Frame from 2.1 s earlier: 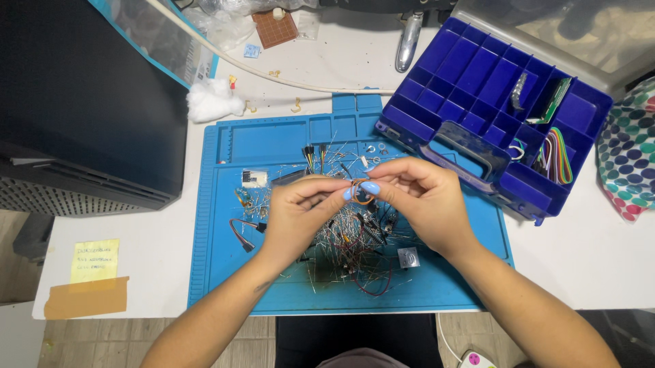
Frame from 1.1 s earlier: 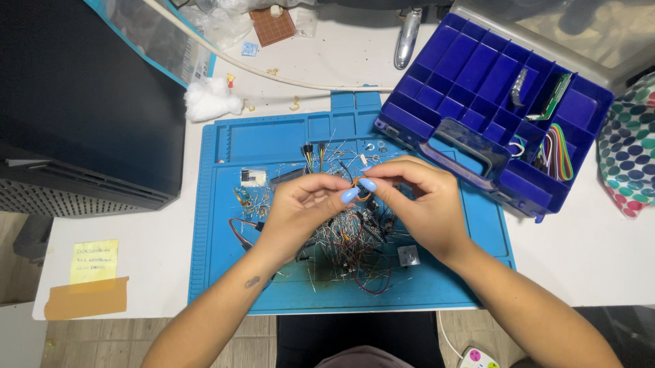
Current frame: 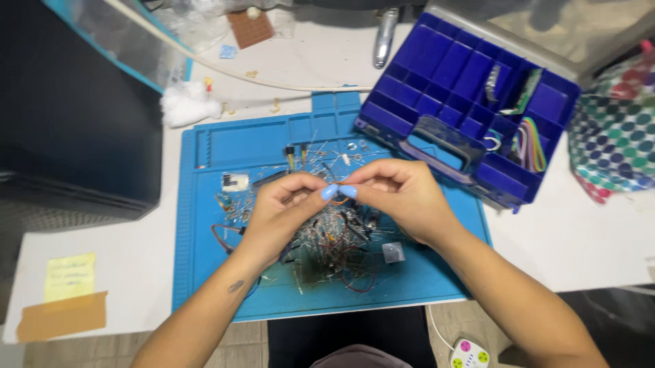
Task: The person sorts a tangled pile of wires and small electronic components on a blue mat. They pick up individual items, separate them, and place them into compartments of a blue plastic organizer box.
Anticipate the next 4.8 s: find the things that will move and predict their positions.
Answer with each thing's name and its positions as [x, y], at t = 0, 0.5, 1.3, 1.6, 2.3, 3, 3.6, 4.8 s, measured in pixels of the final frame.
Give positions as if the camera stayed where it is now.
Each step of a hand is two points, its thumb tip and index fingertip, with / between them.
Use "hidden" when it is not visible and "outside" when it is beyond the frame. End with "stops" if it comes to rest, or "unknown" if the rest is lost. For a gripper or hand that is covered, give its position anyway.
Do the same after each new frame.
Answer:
small coiled orange jumper wire: [339, 195] [466, 130] hidden hidden hidden hidden hidden hidden
left hand: [331, 193]/[331, 189] [329, 193]/[334, 189] [321, 196]/[329, 193] [322, 197]/[330, 194] [325, 196]/[332, 192] [327, 196]/[334, 194] [327, 199]/[334, 194] [307, 180]/[313, 175]
right hand: [351, 192]/[349, 180] [476, 125]/[474, 123] [494, 128]/[495, 124] [504, 126]/[498, 121] [493, 136]/[506, 149] [496, 144]/[493, 145] [498, 145]/[495, 145] [459, 134]/[454, 132]

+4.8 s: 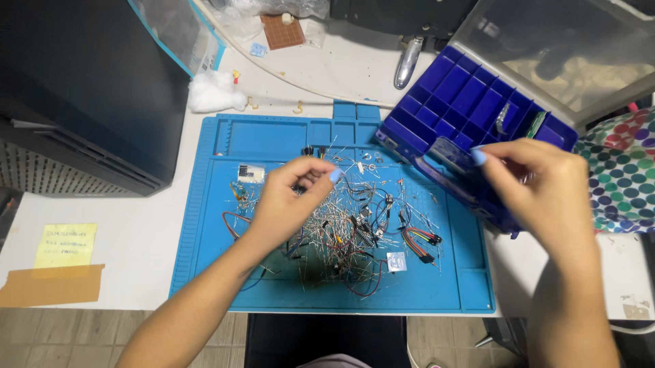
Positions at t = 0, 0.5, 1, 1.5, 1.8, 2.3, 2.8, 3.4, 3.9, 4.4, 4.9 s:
short rainbow ribbon cable: [314, 154] [314, 154] [314, 154] [314, 162] [317, 162] [351, 182] [354, 199] [362, 193] stops
left hand: [336, 179]/[341, 176] [313, 174]/[316, 165] [306, 188]/[302, 157] [307, 189]/[308, 182] [311, 183]/[310, 182] [347, 194]/[348, 194] [352, 198]/[354, 197] [363, 217]/[358, 207] [357, 205]/[354, 199] [358, 209]/[360, 208] [358, 208]/[360, 210]
right hand: [482, 156]/[477, 154] [380, 194]/[371, 185] [367, 199]/[359, 190] [365, 201]/[357, 195] [366, 203]/[358, 197] [361, 203]/[355, 176] [355, 212]/[355, 202] [366, 198]/[364, 196] [367, 202]/[364, 190] [368, 197]/[369, 188] [367, 200]/[367, 185]

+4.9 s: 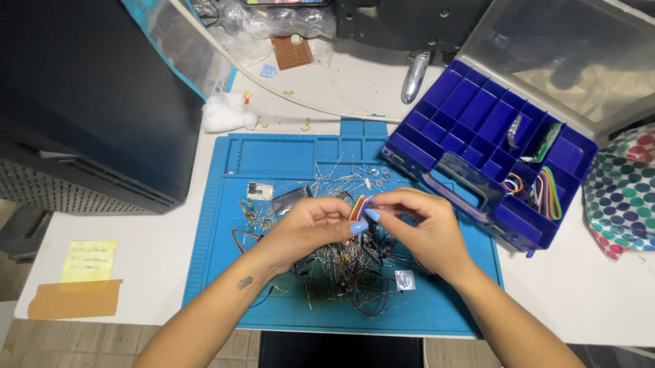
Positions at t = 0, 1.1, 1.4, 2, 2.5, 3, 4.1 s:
short rainbow ribbon cable: [359, 209] [367, 215] [368, 211] [368, 207] [367, 208] [370, 202] [523, 216]
left hand: [359, 225]/[362, 227] [359, 220]/[364, 211] [357, 219]/[364, 210] [370, 234]/[369, 207] [364, 231]/[356, 204] [363, 225]/[352, 206] [356, 217]/[357, 210]
right hand: [370, 216]/[369, 202] [372, 226]/[366, 218] [373, 219]/[369, 211] [371, 214]/[375, 197] [364, 222]/[366, 200] [367, 215]/[365, 198] [528, 222]/[535, 220]

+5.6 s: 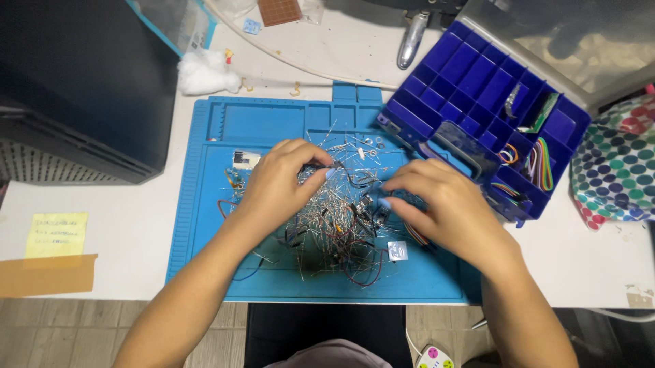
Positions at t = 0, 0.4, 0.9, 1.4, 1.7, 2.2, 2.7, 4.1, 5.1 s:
motion sensor module with white dome: hidden [282, 207] [276, 198] [285, 187] [292, 189] [302, 188] [318, 184] [360, 192] [366, 189]
left hand: [323, 173]/[328, 166] [307, 175]/[312, 156] [275, 219]/[277, 179] [281, 202]/[290, 180] [286, 209]/[299, 183] [300, 205]/[307, 178] [321, 203]/[329, 170] [369, 213]/[364, 171] [361, 197]/[367, 173]
right hand: [386, 203]/[383, 192] [355, 203]/[348, 196] [354, 195]/[350, 192] [357, 193]/[352, 190] [358, 191]/[354, 190] [357, 193]/[352, 190] [356, 195]/[350, 192] [378, 184]/[355, 182] [367, 204]/[357, 178]

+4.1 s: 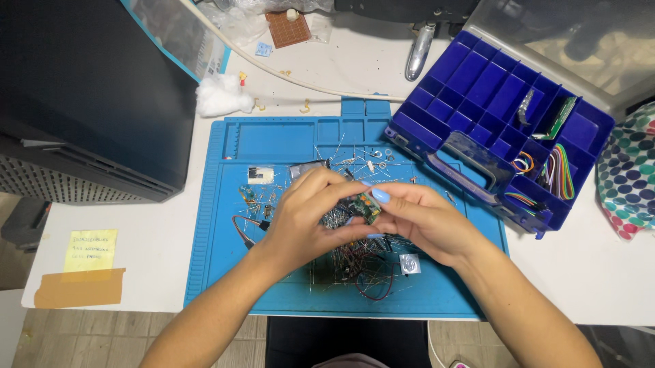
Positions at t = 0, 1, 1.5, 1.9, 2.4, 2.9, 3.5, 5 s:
motion sensor module with white dome: [366, 208] [372, 204] [366, 201] [366, 200] [365, 196] [485, 134] [516, 141] hidden
left hand: [375, 228]/[368, 187] [366, 213]/[371, 190] [365, 214]/[367, 188] [362, 213]/[367, 189] [361, 211]/[367, 195] [361, 208]/[364, 193] [356, 207]/[361, 198] [338, 187]/[345, 184]
right hand: [386, 198]/[364, 196] [375, 219]/[365, 192] [372, 211]/[371, 178] [373, 210]/[372, 175] [369, 209]/[369, 181] [473, 144]/[489, 120] [515, 150]/[523, 135] [528, 131]/[518, 128]

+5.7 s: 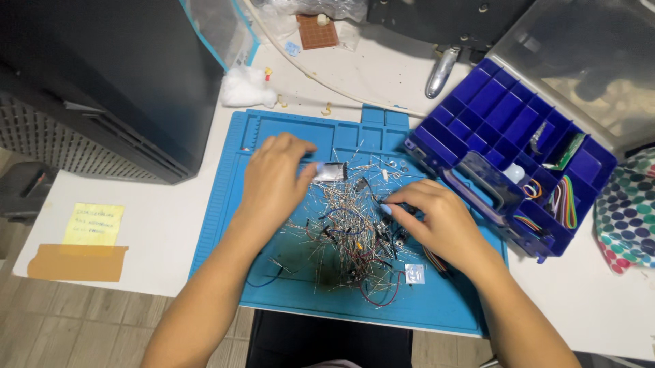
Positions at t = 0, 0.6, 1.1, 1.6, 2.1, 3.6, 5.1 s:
component in dark silver antistatic pouch: [327, 172] [327, 173] [333, 177] [370, 188] [389, 200] [398, 219] [588, 131]
left hand: [311, 168]/[311, 152] [317, 185]/[315, 165] [323, 186]/[327, 172] [359, 187]/[366, 181] [381, 219]/[382, 178] [386, 215]/[388, 210] [382, 219]/[390, 214]
right hand: [389, 207]/[384, 204] [392, 206]/[387, 206] [392, 206]/[388, 205] [392, 203]/[389, 190] [401, 198]/[396, 186] [402, 221]/[402, 208] [594, 124]/[606, 124]

